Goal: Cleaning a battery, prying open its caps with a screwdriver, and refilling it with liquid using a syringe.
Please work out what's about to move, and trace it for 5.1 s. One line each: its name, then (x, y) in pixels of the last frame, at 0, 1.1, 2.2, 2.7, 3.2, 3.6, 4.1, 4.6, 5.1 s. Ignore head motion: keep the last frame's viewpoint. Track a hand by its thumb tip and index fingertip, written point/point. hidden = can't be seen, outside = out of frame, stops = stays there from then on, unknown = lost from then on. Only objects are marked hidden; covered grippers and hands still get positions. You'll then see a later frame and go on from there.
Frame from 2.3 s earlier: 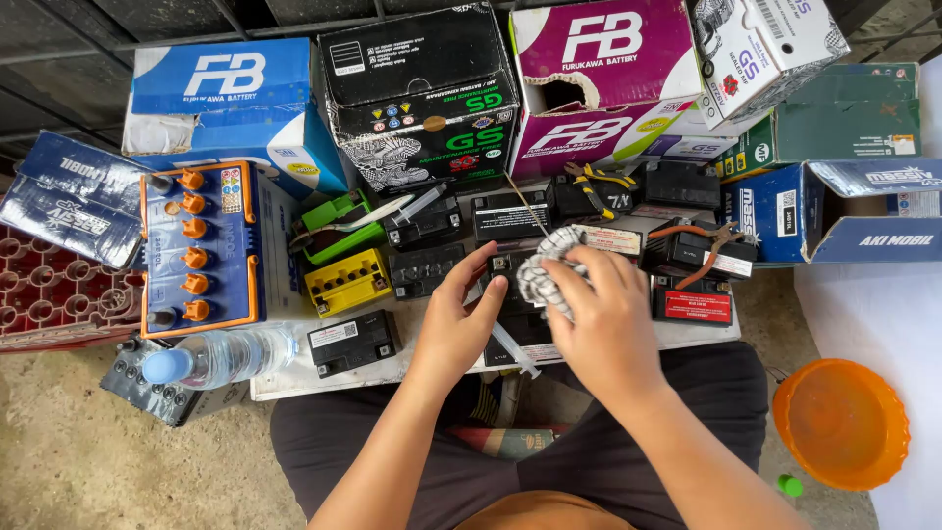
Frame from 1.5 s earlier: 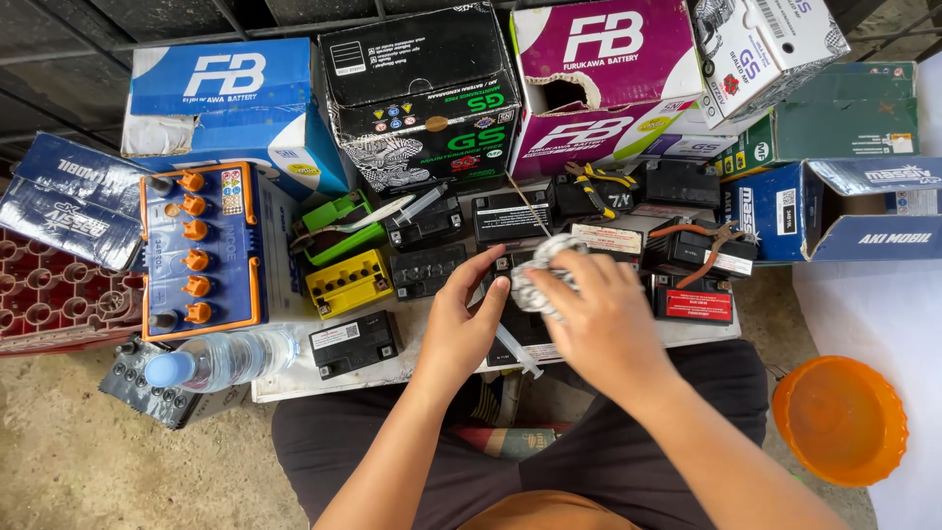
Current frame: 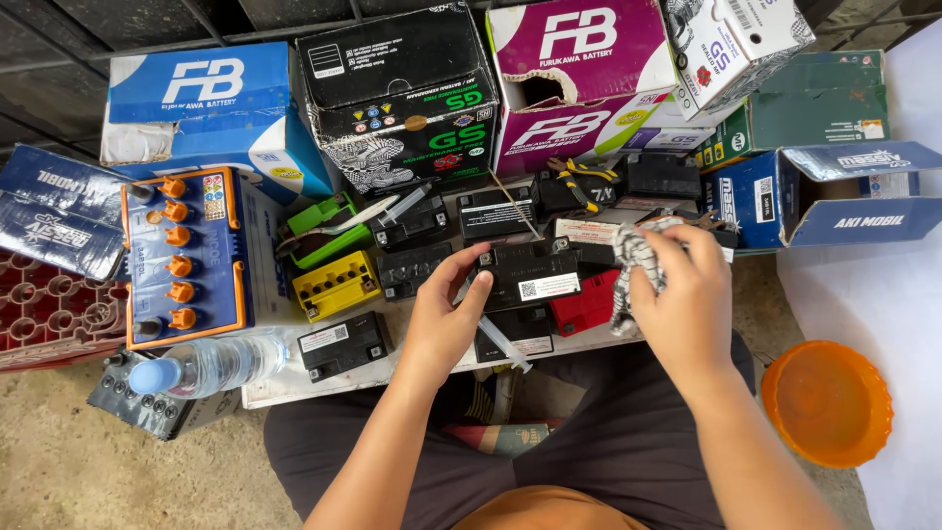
black-and-white checkered cloth: (634, 262) (518, 261) (515, 289) (517, 295) (513, 295) (614, 292) (537, 289) (600, 290) (570, 276)
right hand: (640, 266)/(642, 237) (516, 288)/(501, 262) (511, 313)/(499, 292) (513, 319)/(503, 297) (507, 326)/(495, 299) (619, 291)/(628, 267) (538, 312)/(533, 286) (597, 296)/(608, 262) (573, 290)/(572, 259)

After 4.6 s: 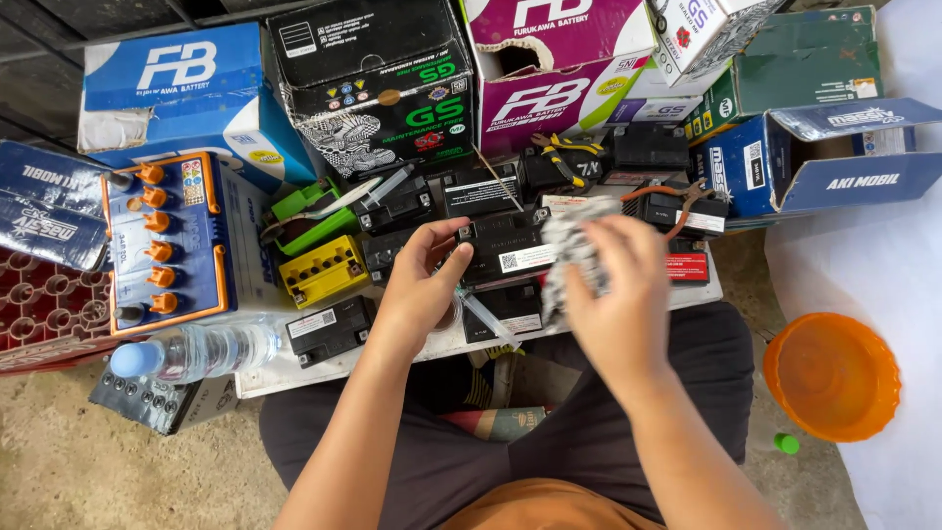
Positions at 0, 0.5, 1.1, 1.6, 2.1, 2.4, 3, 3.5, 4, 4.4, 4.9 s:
black-and-white checkered cloth: (573, 256) (545, 242) (525, 246) (608, 252) (586, 243) (587, 231) (566, 185) stops
left hand: (468, 249)/(465, 223) (468, 248)/(465, 219) (458, 257)/(492, 238) (456, 275)/(492, 238) (477, 276)/(504, 234) (490, 287)/(497, 246) (493, 306)/(490, 247) stops
right hand: (572, 264)/(580, 228) (549, 260)/(546, 229) (517, 285)/(491, 253) (607, 265)/(608, 230) (568, 264)/(579, 234) (575, 268)/(586, 224) (544, 261)/(554, 222) (553, 257)/(553, 229) (554, 255)/(554, 231) (556, 251)/(556, 232) (550, 249)/(548, 221)

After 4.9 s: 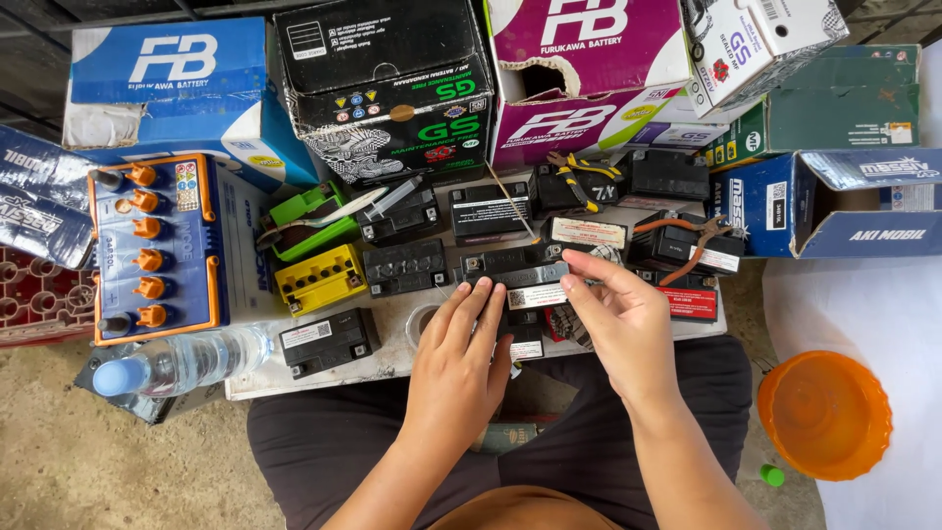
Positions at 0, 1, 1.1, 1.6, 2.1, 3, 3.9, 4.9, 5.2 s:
screwdriver with black and orange handle: (515, 208) (515, 208) (515, 208) (515, 208) (533, 214) (704, 326) (641, 346) (633, 340) (617, 330)
left hand: (505, 339)/(500, 286) (500, 307)/(532, 272) (502, 311)/(532, 270) (509, 331)/(527, 269) (506, 318)/(541, 269) (505, 336)/(522, 274) (504, 336)/(522, 275) (498, 342)/(507, 274) (497, 346)/(504, 274)
right hand: (567, 288)/(566, 256) (645, 241)/(654, 223) (672, 224)/(684, 201) (576, 268)/(559, 220) (567, 272)/(554, 241) (718, 365)/(712, 319) (658, 381)/(651, 337) (646, 358)/(646, 324) (627, 347)/(626, 315)

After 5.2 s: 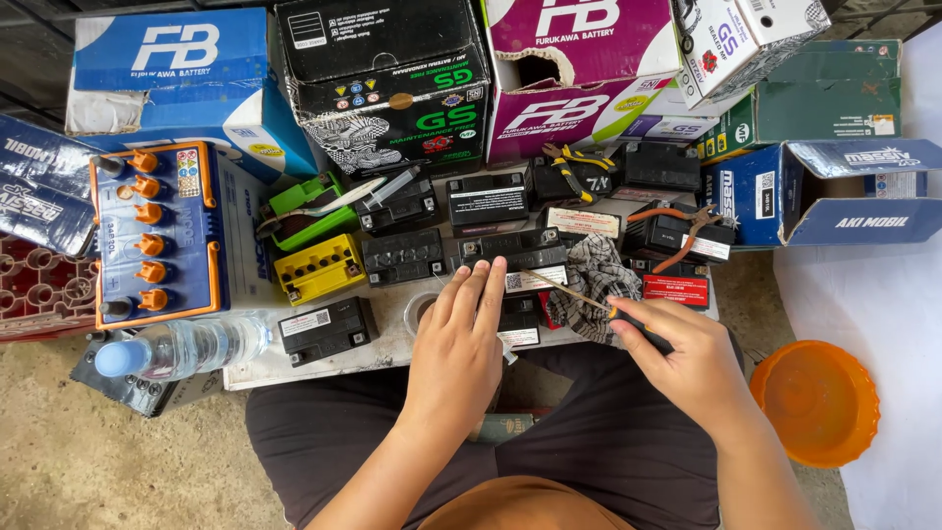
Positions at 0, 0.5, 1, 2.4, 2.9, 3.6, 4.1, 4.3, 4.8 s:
screwdriver with black and orange handle: (606, 309) (598, 305) (580, 303) (536, 311) (549, 306) (635, 292) (615, 281) (593, 271) (572, 254)
black battery cap strip: (525, 258) (525, 258) (511, 248) (318, 290) (323, 286) (327, 294) stops
left hand: (492, 331)/(498, 260) (487, 321)/(501, 259) (489, 273)/(489, 252) (320, 321)/(317, 297) (323, 327)/(318, 305) (462, 345)/(462, 318) (473, 302)/(462, 273) stops
right hand: (617, 332)/(616, 300) (611, 320)/(603, 299) (595, 320)/(585, 299) (553, 345)/(558, 314) (567, 338)/(571, 307) (681, 317)/(728, 283) (660, 287)/(697, 265) (628, 275)/(668, 254) (592, 266)/(630, 214)

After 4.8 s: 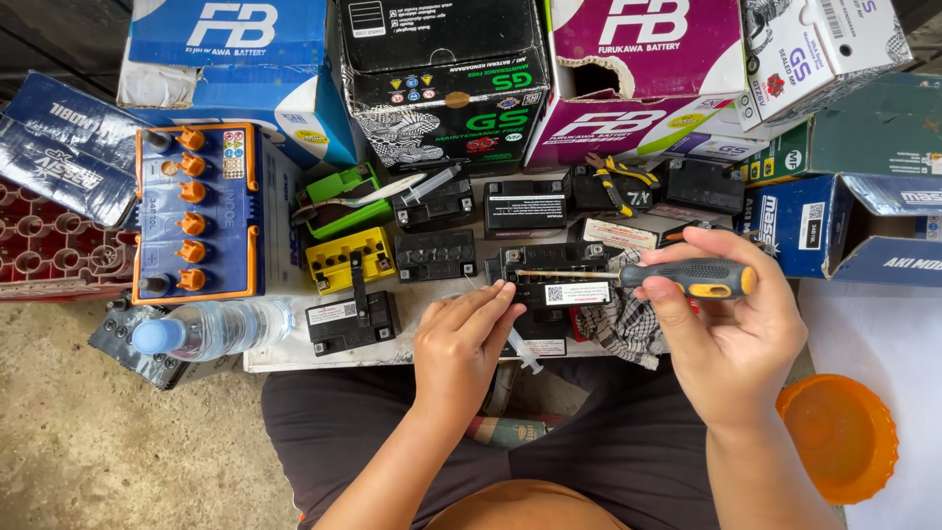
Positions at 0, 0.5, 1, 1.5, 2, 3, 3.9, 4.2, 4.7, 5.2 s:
screwdriver with black and orange handle: (633, 275) (620, 273) (601, 268) (590, 229) (612, 210) (626, 256) (625, 267) (609, 279) (593, 303) (625, 318)
left hand: (516, 304)/(508, 286) (516, 304)/(506, 287) (516, 305)/(506, 288) (513, 306)/(504, 279) (512, 310)/(507, 282) (517, 303)/(515, 279) (510, 286)/(511, 283) (490, 302)/(493, 298) (436, 313)/(431, 302) (401, 252)/(393, 224)
right hand: (651, 289)/(699, 240) (631, 286)/(679, 233) (596, 280)/(633, 224) (595, 217)/(626, 145) (639, 174)/(669, 123) (696, 235)/(702, 217) (701, 247)/(700, 233) (682, 257)/(682, 243) (662, 285)/(661, 270) (699, 306)/(699, 292)

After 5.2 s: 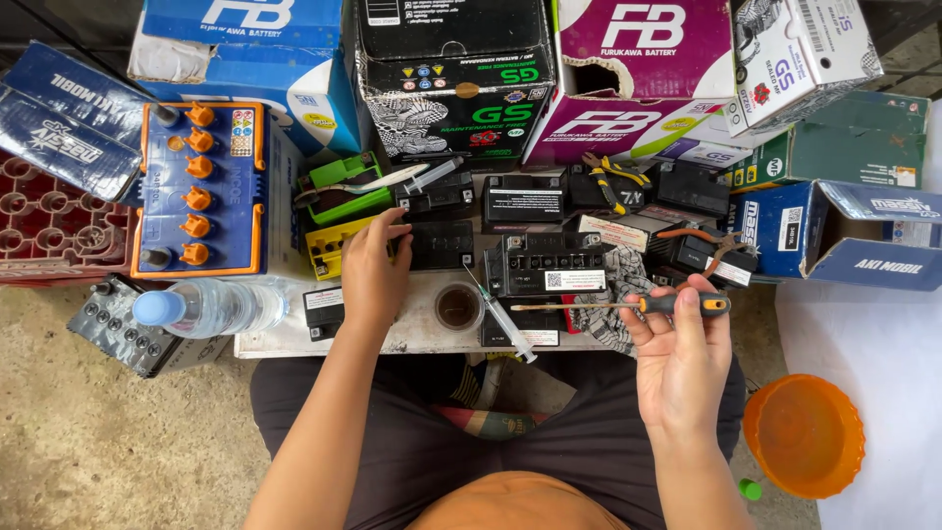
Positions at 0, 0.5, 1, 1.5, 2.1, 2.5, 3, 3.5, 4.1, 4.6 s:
screwdriver with black and orange handle: (624, 305) (628, 297) (648, 287) (664, 282) (660, 282) (658, 279) (617, 250) (652, 208) (649, 234) (641, 249)
left hand: (406, 239)/(400, 211) (405, 241)/(397, 206) (435, 256)/(434, 222) (516, 302)/(509, 256) (535, 301)/(515, 228) (534, 300)/(525, 252) (531, 301)/(535, 263) (530, 299)/(531, 263) (535, 292)/(539, 260) (538, 282)/(540, 259)
right hand: (696, 293)/(695, 281) (703, 285)/(701, 273) (729, 283)/(736, 264) (711, 286)/(756, 262) (693, 288)/(746, 258) (687, 284)/(748, 250) (614, 254)/(669, 176) (685, 179)/(739, 121) (717, 210)/(732, 189) (716, 232)/(717, 219)

